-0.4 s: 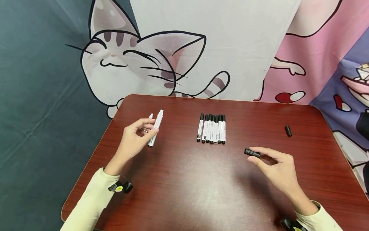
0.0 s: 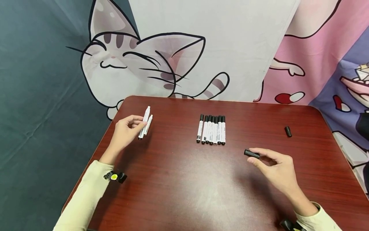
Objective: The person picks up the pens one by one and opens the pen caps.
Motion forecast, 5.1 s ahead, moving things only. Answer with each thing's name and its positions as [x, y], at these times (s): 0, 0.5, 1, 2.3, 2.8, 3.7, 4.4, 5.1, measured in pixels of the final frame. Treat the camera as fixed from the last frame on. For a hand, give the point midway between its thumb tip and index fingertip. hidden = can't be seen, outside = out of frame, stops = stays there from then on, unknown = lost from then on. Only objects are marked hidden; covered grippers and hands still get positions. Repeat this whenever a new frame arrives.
black pen cap: [252, 154] [250, 155] [250, 156] [249, 156] [249, 156] [249, 157] [252, 154] [264, 142]
left hand: [144, 121] [138, 120] [140, 122] [142, 124] [142, 124] [142, 124] [155, 124] [180, 155]
right hand: [251, 157] [249, 157] [248, 158] [248, 159] [248, 159] [247, 159] [251, 155] [266, 145]

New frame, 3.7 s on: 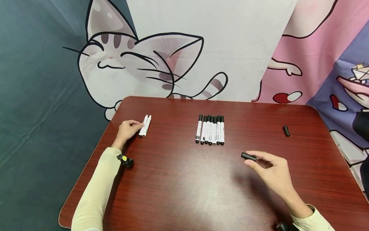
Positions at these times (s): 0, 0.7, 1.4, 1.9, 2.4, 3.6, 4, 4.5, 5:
black pen cap: [248, 157] [252, 153] [263, 142] [294, 124] [298, 127] [291, 131] stops
left hand: [140, 125] [154, 125] [180, 156] [180, 158] [180, 160] [181, 160] [180, 159] [181, 159] [184, 153]
right hand: [247, 158] [250, 155] [265, 145] [297, 124] [300, 127] [297, 130] [301, 125] [281, 129] [249, 154]

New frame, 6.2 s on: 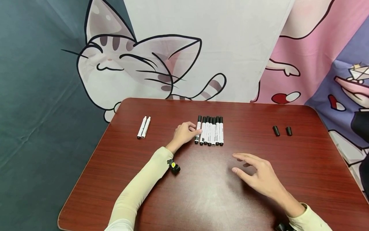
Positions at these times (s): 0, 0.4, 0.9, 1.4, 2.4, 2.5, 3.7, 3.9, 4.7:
white marker pen: [198, 130] [198, 130] [196, 129] [195, 125] [199, 152] [200, 155] [205, 169] stops
black pen cap: [199, 119] [199, 119] [198, 118] [200, 111] [212, 147] [214, 150] [223, 170] [223, 169] [223, 173]
left hand: [199, 129] [198, 130] [196, 129] [195, 126] [197, 155] [198, 158] [205, 172] [207, 173] [207, 175]
right hand: [233, 164] [234, 164] [235, 164] [235, 163] [233, 165] [232, 165] [220, 172] [220, 171] [218, 176]

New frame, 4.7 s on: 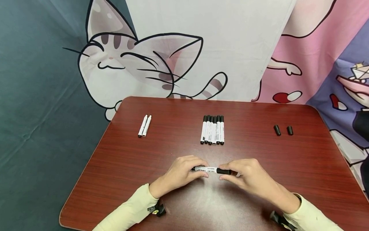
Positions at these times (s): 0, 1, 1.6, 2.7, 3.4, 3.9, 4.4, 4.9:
white marker pen: [207, 169] [208, 169] [208, 168] [208, 167] [196, 153] [191, 149] [189, 148] [181, 145]
black pen cap: [224, 171] [224, 169] [223, 168] [225, 167] [242, 154] stops
left hand: [208, 174] [209, 172] [208, 172] [208, 169] [196, 155] [193, 154] [189, 153] [181, 147]
right hand: [219, 175] [219, 173] [219, 172] [222, 170] [239, 157] [242, 159] stops

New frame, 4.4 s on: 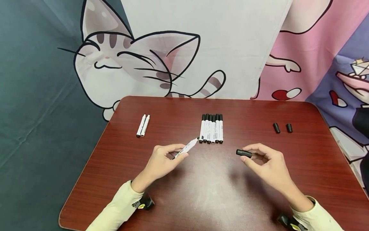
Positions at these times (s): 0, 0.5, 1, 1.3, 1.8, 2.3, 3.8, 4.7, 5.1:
white marker pen: [187, 148] [177, 146] [153, 126] [143, 120] [136, 120] [136, 123] [137, 126] stops
left hand: [187, 153] [179, 147] [153, 125] [142, 119] [135, 119] [134, 122] [135, 125] [134, 124] [140, 119]

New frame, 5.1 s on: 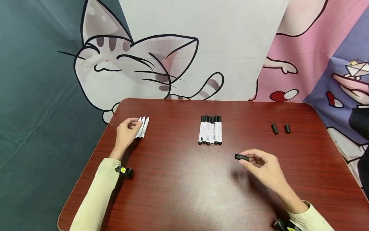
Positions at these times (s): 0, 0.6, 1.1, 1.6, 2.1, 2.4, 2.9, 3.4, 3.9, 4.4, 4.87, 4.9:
black pen cap: [242, 157] [242, 156] [254, 146] [281, 124] [286, 122] [286, 124] [287, 125] [294, 126] [293, 129] stops
left hand: [139, 121] [177, 150] [182, 158] [181, 158] stops
right hand: [241, 160] [241, 158] [255, 148] [282, 126] [287, 122] [287, 124] [288, 125] [295, 127] [296, 128] [297, 127] [296, 124] [296, 124]

